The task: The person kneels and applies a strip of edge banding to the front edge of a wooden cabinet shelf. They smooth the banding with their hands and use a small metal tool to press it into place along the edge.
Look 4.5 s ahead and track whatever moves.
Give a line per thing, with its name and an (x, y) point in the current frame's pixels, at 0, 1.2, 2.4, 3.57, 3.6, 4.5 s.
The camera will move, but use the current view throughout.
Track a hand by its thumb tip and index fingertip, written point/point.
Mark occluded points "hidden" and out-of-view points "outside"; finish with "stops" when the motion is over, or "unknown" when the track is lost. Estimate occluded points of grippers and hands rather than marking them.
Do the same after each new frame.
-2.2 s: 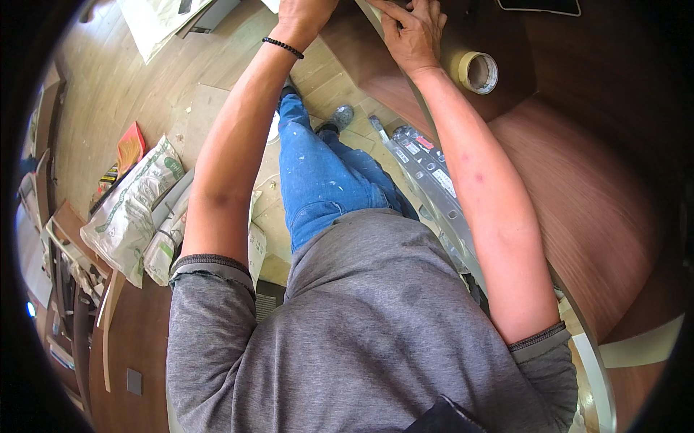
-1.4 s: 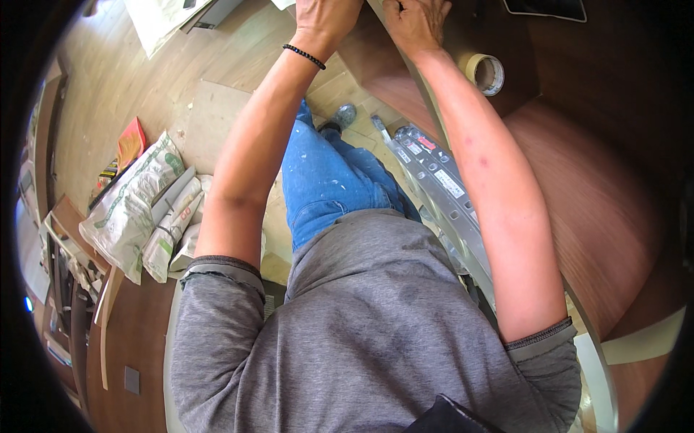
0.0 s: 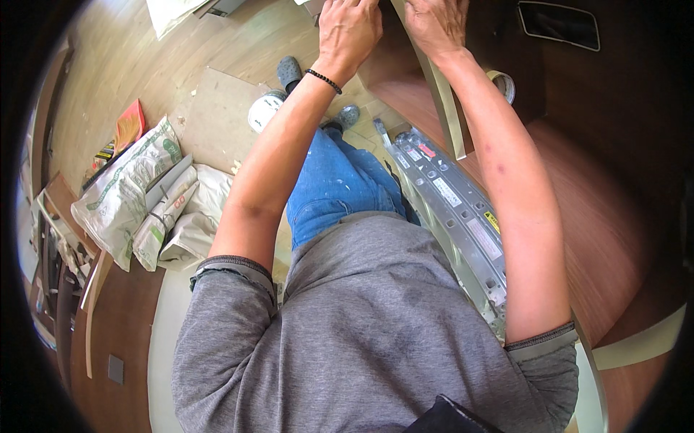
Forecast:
left hand: (373, 6)/outside (366, 10)/outside (365, 41)/(408, 10) (225, 21)/(223, 23) (222, 15)/(219, 18) outside
right hand: outside (416, 27)/(417, 1) (397, 104)/(435, 76) (434, 142)/(461, 131) (438, 142)/(463, 132) (437, 109)/(448, 116)

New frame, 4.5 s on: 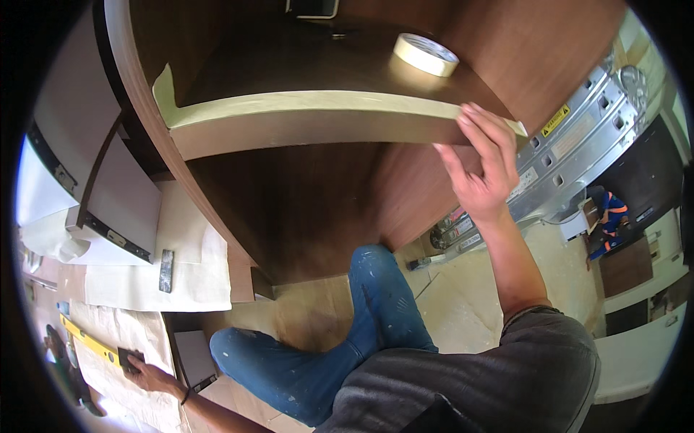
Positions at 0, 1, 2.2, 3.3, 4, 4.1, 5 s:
small flat dark gray tool: (131, 360) (263, 110) hidden (458, 121) hidden hidden hidden
left hand: (127, 355)/(127, 355) (232, 139)/(279, 87) (347, 128)/(395, 86) (427, 123)/(469, 106) unknown
right hand: (437, 141)/(457, 115) (442, 134)/(460, 108) (449, 130)/(496, 98) (491, 161)/(513, 152) (450, 191)/(454, 185) (448, 195)/(452, 189) (436, 200)/(438, 194)

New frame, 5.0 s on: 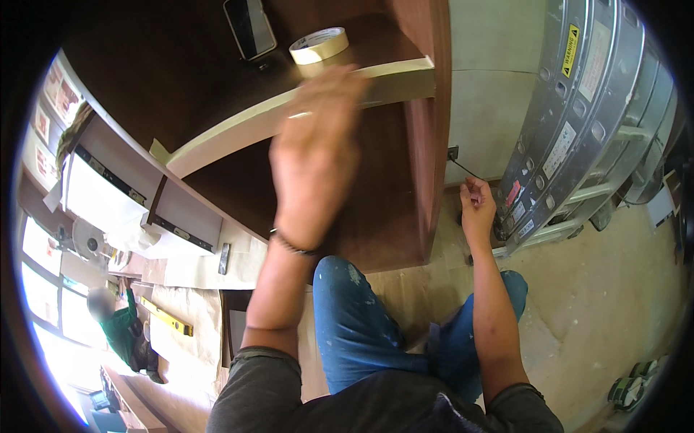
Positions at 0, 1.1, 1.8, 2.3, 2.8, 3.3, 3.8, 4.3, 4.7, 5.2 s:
small flat dark gray tool: hidden (398, 70) hidden hidden (399, 76) (381, 75) hidden hidden hidden hidden
left hand: (345, 112)/(368, 75) (384, 105)/(423, 67) (308, 122)/(345, 77) (343, 114)/(385, 71) (386, 109)/(417, 66) (361, 108)/(394, 67) (331, 116)/(358, 73) (303, 118)/(327, 80) (340, 115)/(362, 73) (316, 124)/(339, 81)

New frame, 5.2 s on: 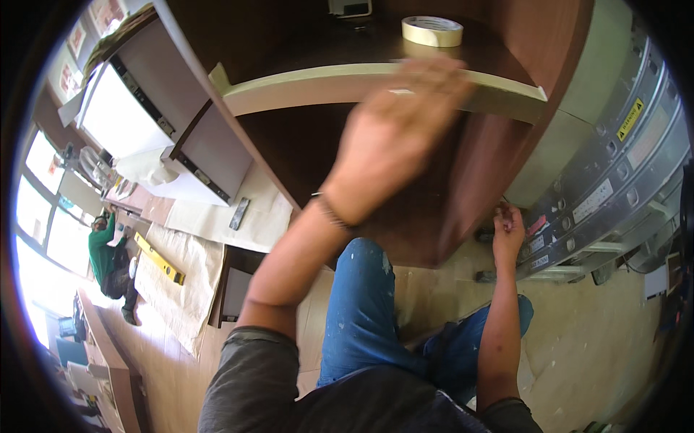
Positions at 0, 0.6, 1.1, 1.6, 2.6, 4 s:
small flat dark gray tool: hidden (473, 248) (463, 250) (453, 252) (416, 211) (407, 77)
left hand: (421, 106)/(461, 76) (457, 257)/(480, 246) (447, 258)/(464, 255) (446, 259)/(458, 253) (403, 220)/(415, 208) (386, 93)/(428, 74)
right hand: (498, 210)/(501, 204) (491, 127)/(507, 92) (402, 125)/(400, 82) (510, 130)/(523, 96) (437, 107)/(438, 78) (457, 112)/(461, 77)

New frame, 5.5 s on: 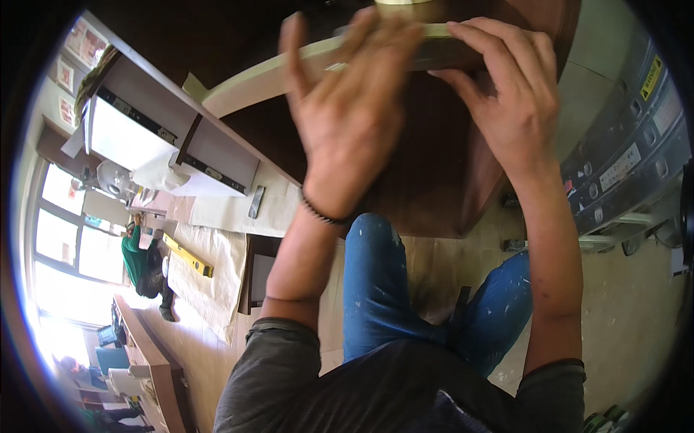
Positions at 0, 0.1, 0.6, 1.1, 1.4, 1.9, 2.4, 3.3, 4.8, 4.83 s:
small flat dark gray tool: (369, 41) (330, 57) (386, 39) (345, 49) (338, 53) (378, 43) (361, 44) (315, 61) (407, 185) (422, 196)
left hand: (358, 66)/(409, 31) (326, 73)/(371, 41) (368, 64)/(422, 33) (348, 70)/(401, 31) (346, 68)/(399, 34) (363, 67)/(413, 30) (355, 68)/(405, 30) (324, 74)/(367, 36) (407, 199)/(425, 181) (422, 208)/(441, 191)
right hand: (441, 68)/(444, 26) (440, 69)/(444, 28) (448, 70)/(453, 31) (443, 69)/(449, 34) (444, 68)/(451, 33) (447, 69)/(454, 34) (444, 68)/(452, 33) (443, 71)/(450, 34) (435, 72)/(428, 33) (430, 75)/(421, 34)

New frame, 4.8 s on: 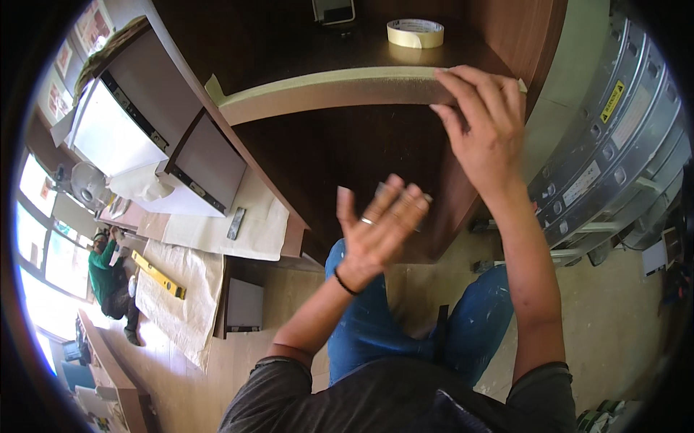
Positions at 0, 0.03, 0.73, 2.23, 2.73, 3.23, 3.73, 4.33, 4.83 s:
small flat dark gray tool: (403, 202) (414, 213) (420, 242) (438, 246) (430, 244) (418, 231) (226, 118) (243, 93) (267, 82)
left hand: (403, 215)/(421, 198) (414, 225)/(432, 208) (414, 247)/(430, 232) (436, 245)/(441, 238) (430, 245)/(433, 239) (410, 231)/(411, 231) (225, 133)/(228, 104) (229, 111)/(242, 87) (244, 108)/(257, 81)
right hand: (438, 106)/(441, 74) (434, 108)/(435, 75) (408, 118)/(418, 79) (325, 123)/(320, 80) (247, 138)/(238, 101) (269, 126)/(271, 94) (379, 99)/(386, 71) (404, 81)/(410, 62) (408, 85)/(416, 70)

